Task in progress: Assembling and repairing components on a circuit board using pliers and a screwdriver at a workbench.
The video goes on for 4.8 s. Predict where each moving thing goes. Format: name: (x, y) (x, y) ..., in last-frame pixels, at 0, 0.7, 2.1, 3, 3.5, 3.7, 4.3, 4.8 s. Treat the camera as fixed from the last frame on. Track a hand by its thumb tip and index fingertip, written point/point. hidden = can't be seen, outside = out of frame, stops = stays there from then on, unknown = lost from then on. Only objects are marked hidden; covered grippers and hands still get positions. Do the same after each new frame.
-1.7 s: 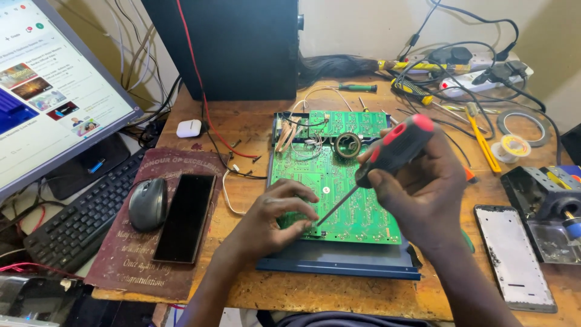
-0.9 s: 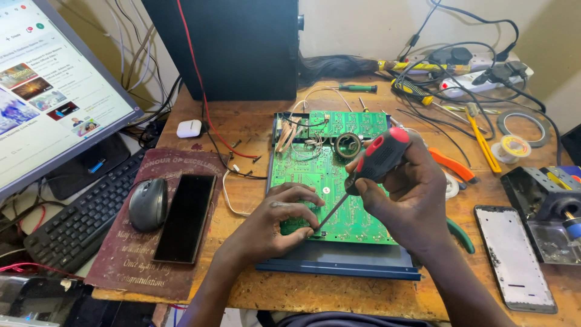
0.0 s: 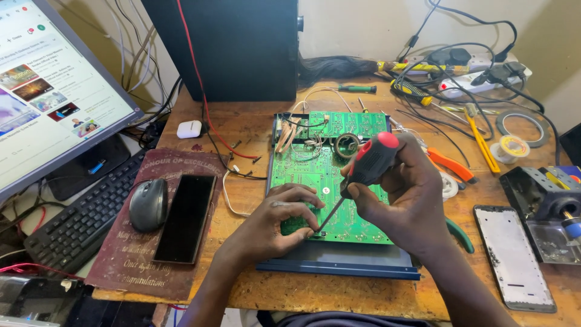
black and red screwdriver: hidden (350, 180) (346, 190) (342, 205) (377, 199) hidden (444, 115) (454, 148)
red and yellow screwdriver: hidden hidden hidden (413, 157) (413, 157) (413, 157) (413, 157) (421, 182)
left hand: (313, 232)/(313, 233) (325, 231)/(320, 226) (322, 238)/(321, 222) (321, 231)/(323, 226) (321, 233)/(320, 230) (315, 237)/(325, 226) (315, 237)/(328, 219) (316, 237)/(330, 216)
right hand: (347, 187)/(363, 161) (322, 205)/(355, 168) (311, 212)/(336, 173) (281, 223)/(319, 189) (332, 190)/(344, 163) (334, 190)/(345, 160) (416, 123)/(427, 118) (400, 160)/(408, 147)

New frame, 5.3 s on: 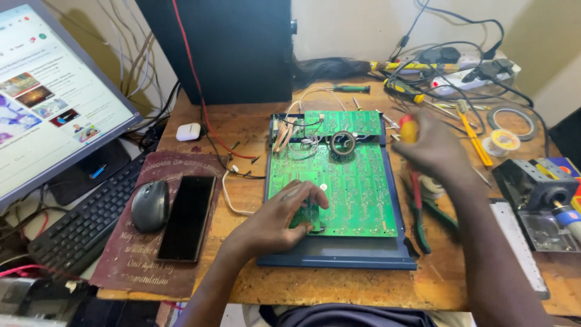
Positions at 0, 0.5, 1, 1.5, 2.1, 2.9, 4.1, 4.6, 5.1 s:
red and yellow screwdriver: (412, 154) hidden (333, 172) (328, 188) (323, 192) (349, 185) (317, 194) (313, 195) (319, 194)
left hand: (310, 228)/(327, 207) (309, 227)/(319, 218) (308, 226)/(317, 220) (325, 226)/(315, 219) (321, 231)/(313, 215) (316, 243)/(324, 186) (312, 240)/(313, 195) (312, 242)/(313, 182) (312, 242)/(315, 197)
right hand: (390, 146)/(406, 120) (341, 177)/(369, 126) (333, 183)/(353, 136) (309, 213)/(323, 161) (294, 221)/(324, 181) (331, 197)/(328, 155) (292, 205)/(305, 177) (289, 189)/(305, 177) (300, 176)/(317, 157)

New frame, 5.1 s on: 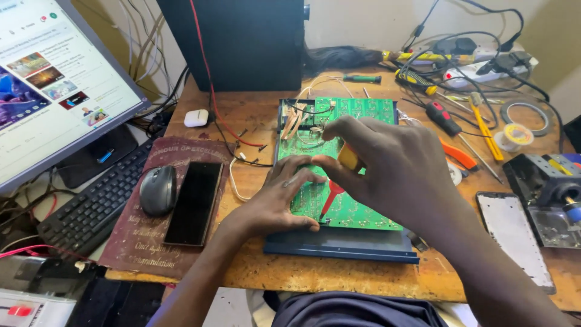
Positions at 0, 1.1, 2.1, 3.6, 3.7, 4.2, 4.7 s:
red and yellow screwdriver: (345, 166) (371, 150) (401, 145) (387, 163) (386, 180) (380, 233) (373, 234)
left hand: (321, 228)/(324, 185) (319, 226)/(325, 179) (322, 225)/(329, 176) stops
right hand: (313, 159)/(331, 140) (354, 129)/(370, 109) (402, 112)/(413, 94) (379, 141)/(379, 134) (369, 162)/(366, 154) (342, 222)/(341, 207) (335, 213)/(343, 218)

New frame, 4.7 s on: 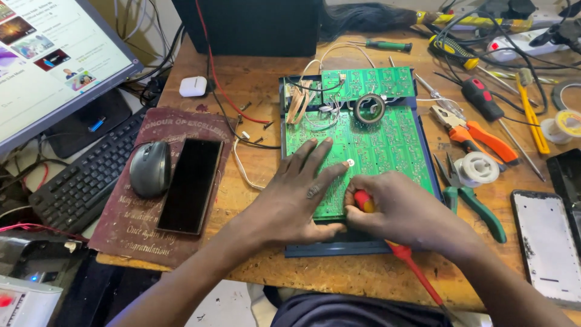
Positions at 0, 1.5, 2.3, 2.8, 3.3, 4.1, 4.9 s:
red and yellow screwdriver: (392, 241) (396, 218) (392, 213) (387, 210) (387, 210) (387, 211) (396, 213)
left hand: (340, 232)/(348, 165) (330, 213)/(343, 156) (343, 217)/(343, 161) (344, 216)/(343, 161) (350, 222)/(344, 165) (352, 218)/(344, 164) (338, 218)/(331, 143)
right hand: (349, 212)/(358, 218) (367, 212)/(371, 210) (367, 214)/(369, 210) (366, 213)/(367, 209) (366, 215)/(368, 211) (365, 214)/(367, 211) (371, 207)/(375, 205)

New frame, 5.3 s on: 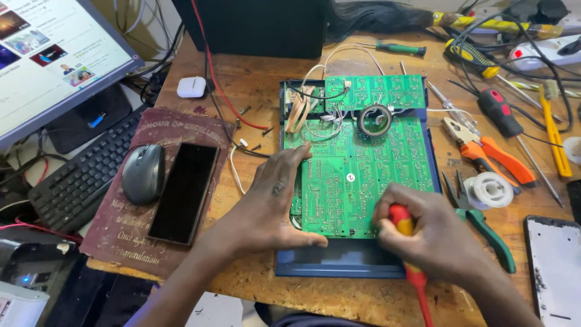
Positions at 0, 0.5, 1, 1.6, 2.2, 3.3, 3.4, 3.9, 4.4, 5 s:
red and yellow screwdriver: (412, 259) (474, 209) (472, 207) (447, 313) stops
large green circuit board in blue chassis: (360, 175) (362, 179) (363, 177) (365, 168) (409, 164) (409, 162) (410, 161) (411, 164) stops
small green circuit board: (324, 198) (324, 198) (324, 198) (353, 204) (435, 195) (436, 194) (438, 193) (444, 195) (445, 197) (439, 201)
left hand: (325, 246)/(309, 146) (300, 177)/(276, 139) (289, 176)/(277, 143) (305, 159)/(293, 114) (373, 159)/(372, 99) (380, 179)/(379, 109) (383, 180)/(380, 108) (386, 186)/(384, 114) (385, 192)/(383, 116) (391, 199)/(382, 121)
right hand: (381, 228)/(383, 230) (456, 173)/(445, 163) (455, 168)/(444, 161) (360, 278)/(349, 143) (442, 289)/(408, 123) (446, 291)/(414, 116) (449, 293)/(416, 116) (448, 294)/(421, 118) (456, 298)/(421, 121) (456, 300)/(426, 116)

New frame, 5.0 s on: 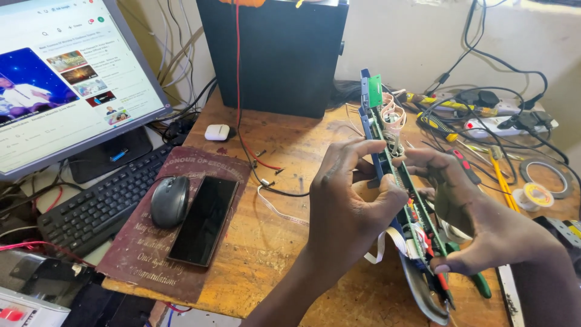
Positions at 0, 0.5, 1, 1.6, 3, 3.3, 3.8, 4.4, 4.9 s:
large green circuit board in blue chassis: (399, 191) (395, 189) (393, 189) (396, 184) (396, 185) (395, 186) (396, 186) (391, 189) (358, 196)
small green circuit board: (422, 209) (414, 206) (414, 205) (430, 200) (425, 200) (422, 201) (416, 203) (407, 204) (339, 200)
left hand: (393, 194)/(385, 148) (390, 181)/(374, 130) (384, 182)/(374, 128) (380, 170)/(372, 121) (384, 172)/(376, 123) (387, 171)/(378, 121) (385, 172)/(376, 122) (381, 172)/(372, 123) (304, 175)/(307, 140)
right hand: (438, 264)/(409, 152) (423, 270)/(387, 154) (423, 263)/(393, 162) (443, 260)/(408, 151) (432, 256)/(407, 159) (431, 259)/(408, 158) (427, 262)/(401, 156) (419, 265)/(399, 159) (375, 246)/(362, 178)

